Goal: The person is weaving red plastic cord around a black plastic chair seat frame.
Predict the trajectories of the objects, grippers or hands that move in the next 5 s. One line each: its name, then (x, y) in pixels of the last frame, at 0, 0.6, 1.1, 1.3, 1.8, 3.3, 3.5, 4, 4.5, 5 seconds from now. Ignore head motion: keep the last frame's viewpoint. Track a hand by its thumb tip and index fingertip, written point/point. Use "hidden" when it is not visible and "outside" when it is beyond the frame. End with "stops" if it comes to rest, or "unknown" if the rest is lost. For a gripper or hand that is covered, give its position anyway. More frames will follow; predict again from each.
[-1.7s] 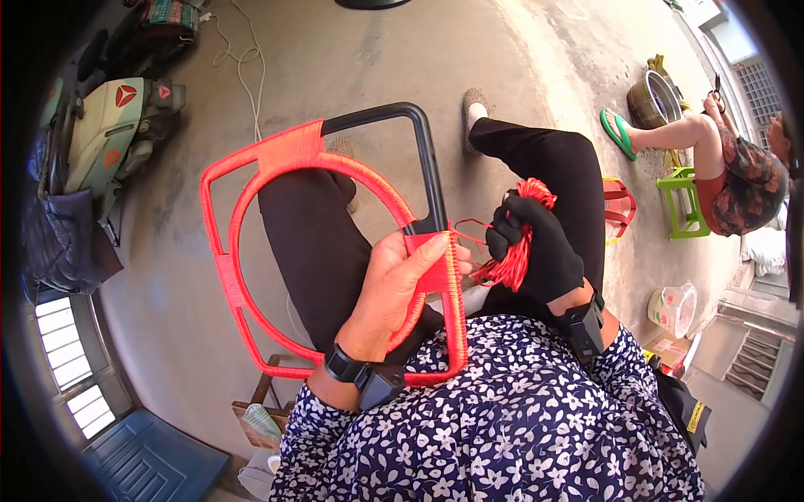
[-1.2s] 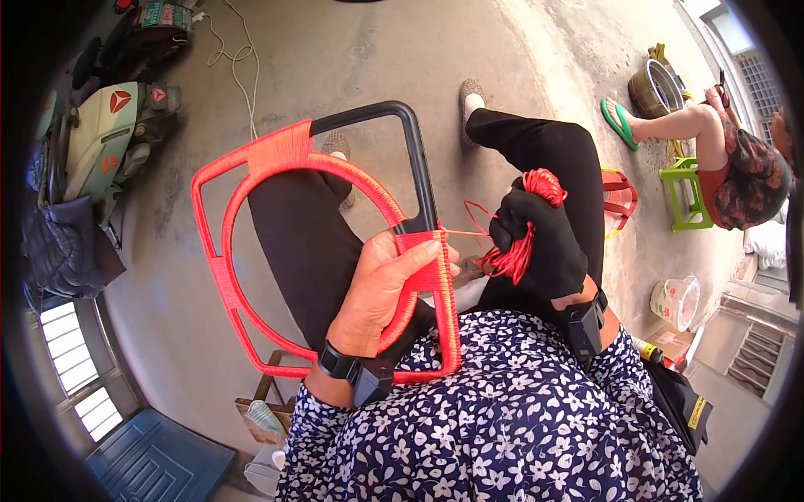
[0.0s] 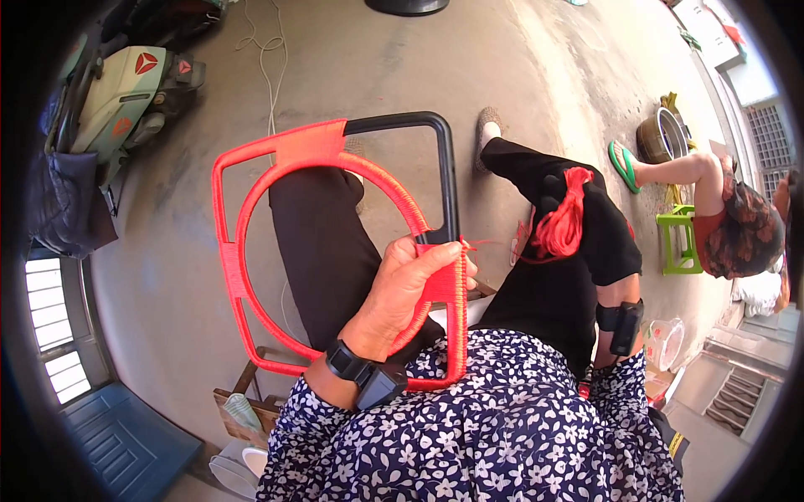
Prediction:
bundle of red plastic cord: (565, 217) (415, 181) (421, 182) (388, 191) (494, 229) (503, 263) (531, 281) (549, 266) (514, 276) (533, 264)
left hand: (454, 245)/(463, 249) (372, 216)/(436, 209) (372, 218)/(464, 243) (367, 218)/(465, 249) (450, 254)/(459, 252) (454, 251)/(465, 248) (453, 248)/(462, 249) (460, 249)/(466, 250) (461, 243)/(462, 242) (454, 237)/(460, 244)
right hand: (567, 175)/(555, 167) (473, 200)/(455, 170) (438, 236)/(423, 229) (444, 237)/(429, 229) (524, 246)/(508, 221) (488, 272)/(485, 249) (513, 291)/(506, 264) (523, 272)/(520, 257) (487, 273)/(498, 273) (523, 252)/(525, 247)

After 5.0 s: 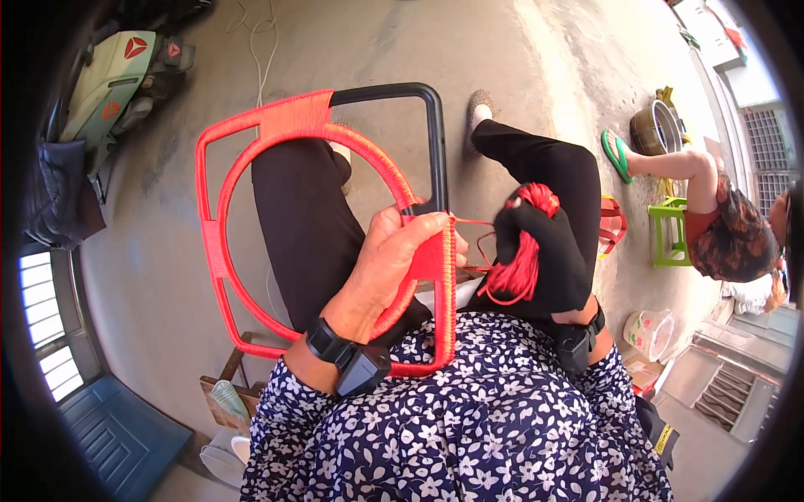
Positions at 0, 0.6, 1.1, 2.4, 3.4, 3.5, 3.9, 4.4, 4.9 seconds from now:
bundle of red plastic cord: (524, 245) (482, 242) (479, 243) (484, 226) (489, 218) (486, 217) (605, 204) (635, 216) (578, 207)
left hand: (442, 214)/(448, 223) (435, 220)/(459, 224) (435, 221)/(460, 228) (439, 221)/(459, 226) (443, 229)/(458, 237) (445, 228)/(458, 232) (446, 223)/(451, 232) (431, 217)/(446, 225) (387, 218)/(398, 210)
right hand: (513, 231)/(516, 227) (481, 232)/(441, 206) (476, 233)/(453, 206) (484, 226)/(471, 209) (457, 230)/(451, 212) (456, 228)/(456, 206) (576, 147)/(562, 147) (638, 205)/(626, 194) (421, 234)/(424, 172)

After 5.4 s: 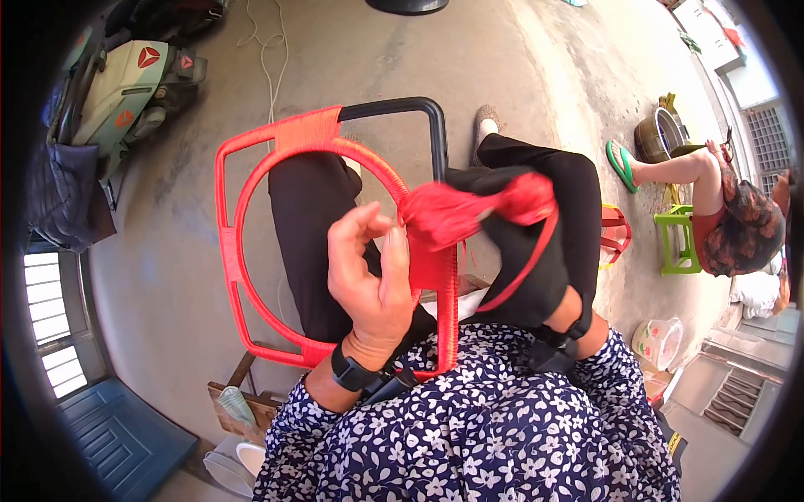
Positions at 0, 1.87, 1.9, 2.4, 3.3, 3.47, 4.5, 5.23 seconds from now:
bundle of red plastic cord: (475, 207) (525, 236) (524, 233) (526, 231) (379, 211) (414, 205) (564, 272) (504, 242)
left hand: (392, 229)/(373, 209) (405, 217)/(440, 229) (407, 218)/(442, 231) (407, 221)/(427, 224) (405, 233)/(421, 224) (412, 229)/(426, 221) (436, 229)/(444, 214) (419, 234)/(415, 227)
right hand: (474, 217)/(469, 189) (525, 206)/(511, 210) (538, 192)/(523, 201) (526, 194)/(514, 199) (435, 239)/(425, 214) (458, 227)/(450, 197) (547, 304)/(531, 288) (489, 250)/(480, 227)

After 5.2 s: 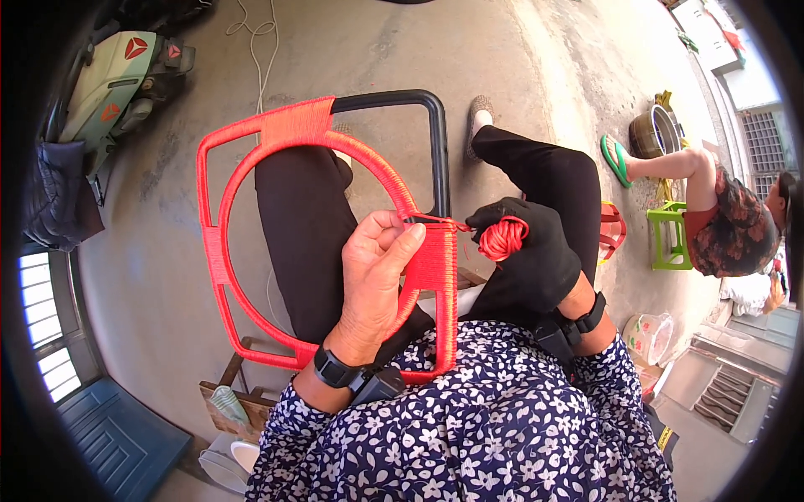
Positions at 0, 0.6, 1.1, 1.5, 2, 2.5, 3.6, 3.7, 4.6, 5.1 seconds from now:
bundle of red plastic cord: (502, 238) (527, 232) (499, 244) (534, 236) (540, 237) (651, 221) (486, 233) (485, 231) (471, 231) (534, 249)
left hand: (415, 230)/(410, 223) (418, 228)/(415, 224) (425, 226)/(425, 219) (449, 229)/(455, 225) (443, 219)/(443, 217) (457, 228)/(462, 236) (405, 236)/(398, 225) (405, 236)/(397, 224) (405, 237)/(398, 232) (390, 216)/(398, 215)
right hand: (487, 247)/(478, 223) (497, 219)/(492, 199) (493, 247)/(479, 222) (506, 215)/(510, 227) (505, 220)/(509, 227) (663, 206)/(650, 202) (454, 241)/(459, 214) (452, 236)/(459, 211) (442, 235)/(451, 219) (528, 227)/(513, 212)

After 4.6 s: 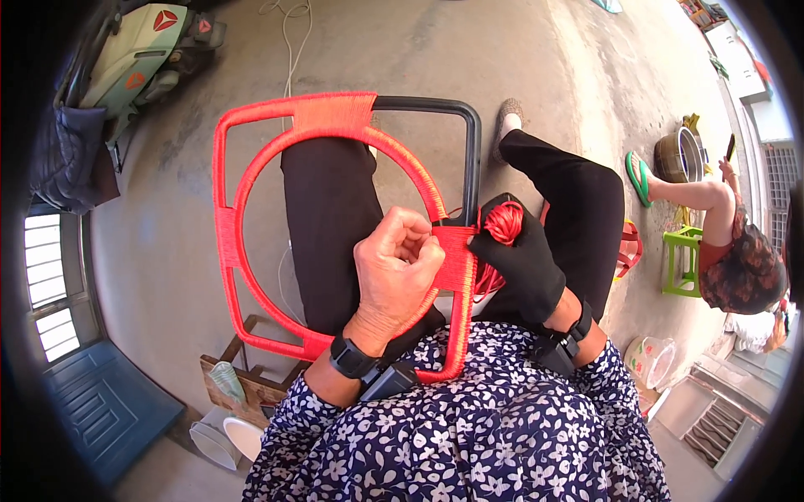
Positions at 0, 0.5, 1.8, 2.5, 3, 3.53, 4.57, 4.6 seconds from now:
chair seat frame with red weaving: (340, 233) (343, 231) (355, 227) (355, 228) (352, 231) (357, 230) (355, 227) (352, 226)
bundle of red plastic cord: (499, 240) (558, 264) (397, 205) (535, 210) (657, 226) (513, 261) (548, 243) (547, 242)
left hand: (432, 238)/(427, 233) (420, 216)/(428, 215) (392, 220)/(381, 194) (435, 224)/(431, 204) (433, 216)/(451, 210) (443, 212)/(472, 218) (460, 232)/(476, 229) (458, 230)/(474, 227)
right hand: (470, 241)/(480, 225) (555, 243)/(541, 225) (530, 169)/(528, 136) (539, 218)/(547, 203) (652, 230)/(664, 220) (499, 259)/(492, 249) (555, 213)/(550, 217) (557, 214)/(550, 217)

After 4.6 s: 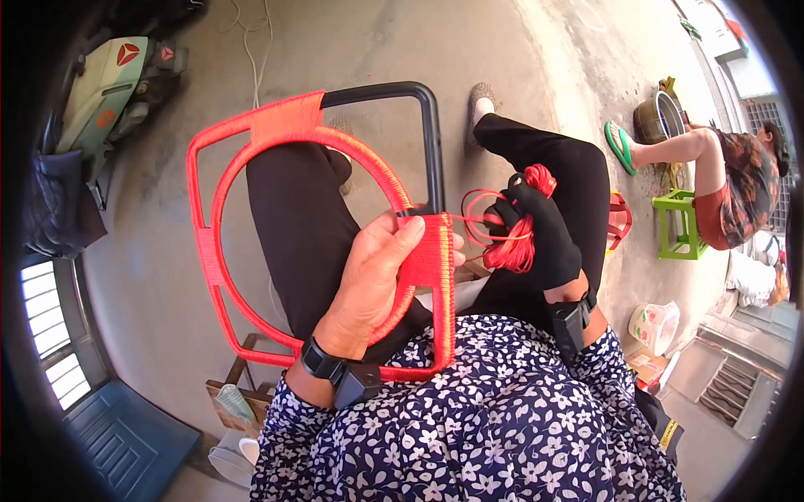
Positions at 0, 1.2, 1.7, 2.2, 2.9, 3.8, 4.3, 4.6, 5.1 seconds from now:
chair seat frame with red weaving: (317, 235) (247, 308) (286, 270) (318, 250) stops
bundle of red plastic cord: (523, 223) (505, 284) (600, 211) (614, 165) (353, 198) (352, 219) (438, 186) (618, 189) (477, 200)
left hand: (424, 224)/(443, 219) (197, 336)/(252, 321) (360, 222)/(369, 214) (408, 220)/(428, 219) (390, 235)/(389, 205) (409, 235)/(407, 215) (392, 223)/(411, 213) (414, 227)/(430, 217) (422, 222)/(435, 210)
right hand: (530, 192)/(522, 197) (502, 278)/(475, 271) (619, 188)/(612, 165) (623, 164)/(620, 146) (454, 208)/(440, 202) (463, 192)/(454, 185) (472, 193)/(459, 160) (583, 193)/(588, 157) (447, 187)/(437, 192)

